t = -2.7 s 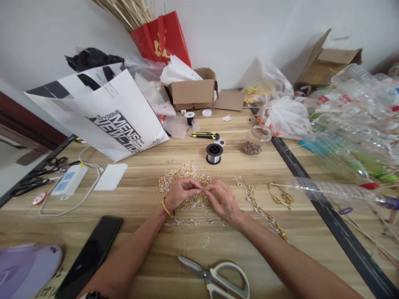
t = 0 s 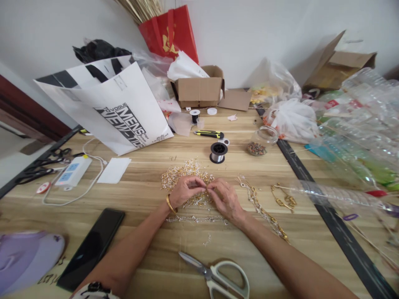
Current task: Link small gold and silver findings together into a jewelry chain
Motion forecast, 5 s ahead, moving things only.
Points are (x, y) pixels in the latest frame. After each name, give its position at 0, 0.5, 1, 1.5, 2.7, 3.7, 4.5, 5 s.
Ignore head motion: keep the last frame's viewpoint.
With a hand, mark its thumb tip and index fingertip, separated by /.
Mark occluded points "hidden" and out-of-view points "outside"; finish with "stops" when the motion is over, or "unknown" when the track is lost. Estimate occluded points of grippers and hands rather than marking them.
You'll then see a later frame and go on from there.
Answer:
right hand: (210, 190)/(206, 191) (210, 190)/(207, 191) (209, 190)/(206, 191) (210, 190)/(207, 190) (209, 190)/(206, 190) (212, 195)/(212, 194) (216, 188)/(215, 184) (208, 192)/(205, 191)

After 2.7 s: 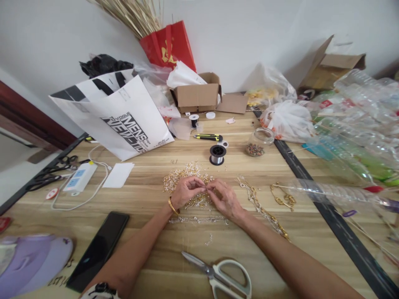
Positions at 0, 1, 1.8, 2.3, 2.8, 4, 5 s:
left hand: (207, 191)/(204, 186) (207, 191)/(206, 184) (207, 192)/(209, 187) (205, 192)/(208, 183) (205, 192)/(207, 184) (205, 194)/(208, 185) (187, 194)/(188, 196)
right hand: (210, 191)/(206, 190) (212, 196)/(212, 195) (215, 188)/(215, 185) (208, 193)/(205, 192) (209, 193)/(206, 193) (208, 194)/(205, 193) (209, 192)/(208, 194)

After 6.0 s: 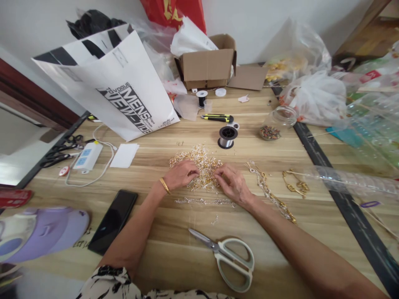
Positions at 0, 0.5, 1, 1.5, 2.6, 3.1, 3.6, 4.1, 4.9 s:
left hand: (199, 174)/(199, 177) (196, 176)/(196, 179) (205, 177)/(203, 180) (199, 177)/(200, 179) (199, 174)/(199, 174) (195, 177)/(198, 178) (190, 177)/(191, 181) (189, 175)/(190, 179) (191, 179)/(192, 182)

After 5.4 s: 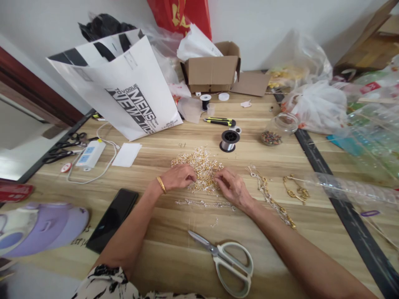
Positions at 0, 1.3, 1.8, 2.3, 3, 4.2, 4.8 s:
left hand: (190, 180)/(194, 184) (212, 175)/(209, 178) (216, 177)/(211, 180) (215, 178)/(212, 181) stops

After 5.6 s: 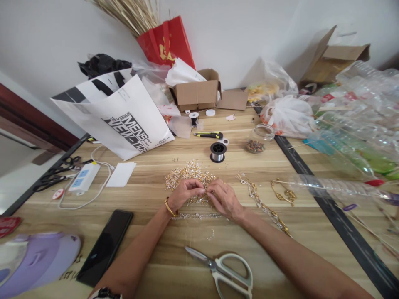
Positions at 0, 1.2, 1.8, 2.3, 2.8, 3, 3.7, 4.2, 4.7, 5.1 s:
left hand: (207, 191)/(203, 193) (204, 190)/(202, 193) (201, 191)/(201, 194) (200, 191)/(201, 192) (200, 192)/(201, 194) (200, 194)/(200, 197) (199, 195)/(198, 198) (185, 197)/(187, 200) stops
right hand: (209, 194)/(206, 194) (209, 197)/(206, 191) (203, 195)/(201, 194) (201, 195)/(198, 190) (200, 197)/(199, 194) (201, 198)/(200, 195) (201, 197)/(199, 197) stops

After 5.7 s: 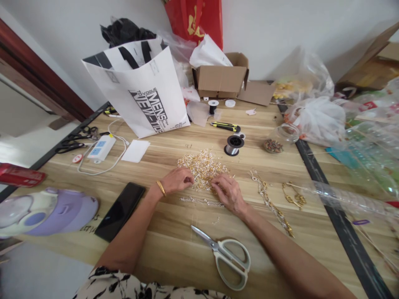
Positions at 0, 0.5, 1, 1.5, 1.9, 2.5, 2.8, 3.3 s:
left hand: (190, 183)/(191, 185) (197, 184)/(197, 187) (197, 183)/(196, 186) (199, 181)/(197, 184) (206, 180)/(204, 180) (210, 182)/(207, 180) stops

